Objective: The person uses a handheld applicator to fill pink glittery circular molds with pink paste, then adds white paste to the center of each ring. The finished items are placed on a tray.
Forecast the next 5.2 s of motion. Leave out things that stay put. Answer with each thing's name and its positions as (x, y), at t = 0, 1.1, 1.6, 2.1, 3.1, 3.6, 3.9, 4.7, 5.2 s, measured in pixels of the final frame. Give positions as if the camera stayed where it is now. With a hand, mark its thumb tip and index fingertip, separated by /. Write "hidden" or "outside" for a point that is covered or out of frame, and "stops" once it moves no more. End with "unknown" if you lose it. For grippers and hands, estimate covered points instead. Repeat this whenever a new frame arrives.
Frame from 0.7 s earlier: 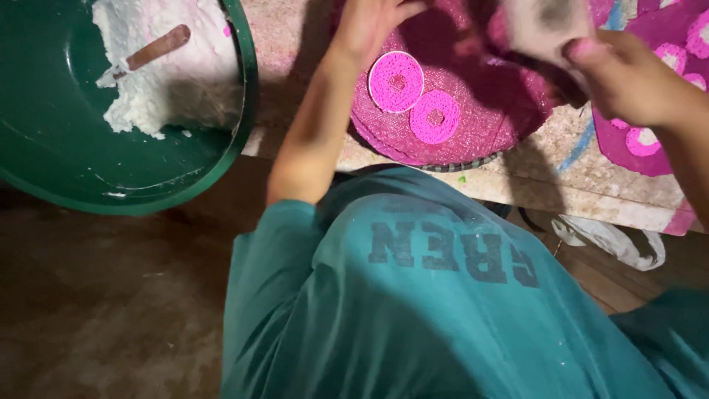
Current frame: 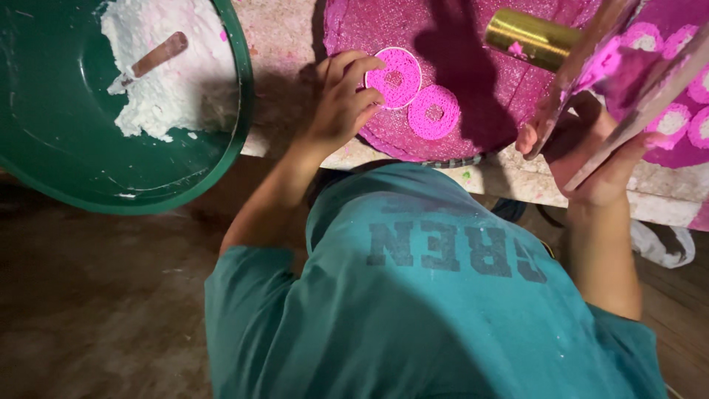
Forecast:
wooden press with brass cylinder: (593, 72) (618, 90) (644, 113) (561, 152) (575, 132) stops
white plastic ring mold: (393, 78) (392, 78) (396, 8) (434, 26) (645, 85) (550, 34) (447, 54) (427, 60) (430, 55)
round tray with pink mesh liner: (443, 61) (443, 61) (443, 61) (443, 61) (440, 55) outside outside outside outside
left hand: (380, 111)/(377, 103) (388, 115)/(388, 41) (395, 40)/outside (423, 76)/outside (343, 125)/(340, 97) (245, 28)/outside (185, 30)/outside (148, 66)/(166, 19) (160, 66)/(178, 24)
right hand: (661, 143)/(554, 96) (654, 167)/(553, 141) (572, 169)/(600, 145) (505, 188)/(553, 194) (604, 103)/(599, 99) (534, 74)/(535, 63) (453, 78)/(446, 69) (429, 87)/(416, 57) (441, 75)/(423, 52)

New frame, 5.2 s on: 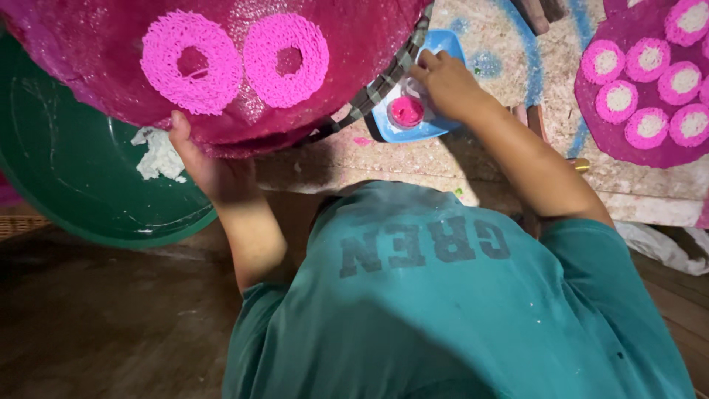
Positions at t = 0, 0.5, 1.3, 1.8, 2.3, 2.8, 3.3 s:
white plastic ring mold: (417, 80) (432, 70) (436, 79) (439, 84) (469, 54) (499, 54) (533, 53)
round tray with pink mesh liner: (222, 39) (237, 40) (252, 39) (256, 37) (284, 33) (306, 31) (405, 76)
left hand: (173, 119)/(187, 81) (188, 119)/(201, 83) (200, 119)/(214, 83) (201, 116)/(216, 77) (220, 110)/(235, 75) (237, 112)/(256, 86) (349, 138)/(340, 121)
right hand: (429, 96)/(410, 78) (445, 66)/(436, 48) (416, 116)/(413, 108) (445, 85)/(441, 68) (459, 87)/(460, 79) (447, 89)/(444, 75) (527, 92)/(530, 82)

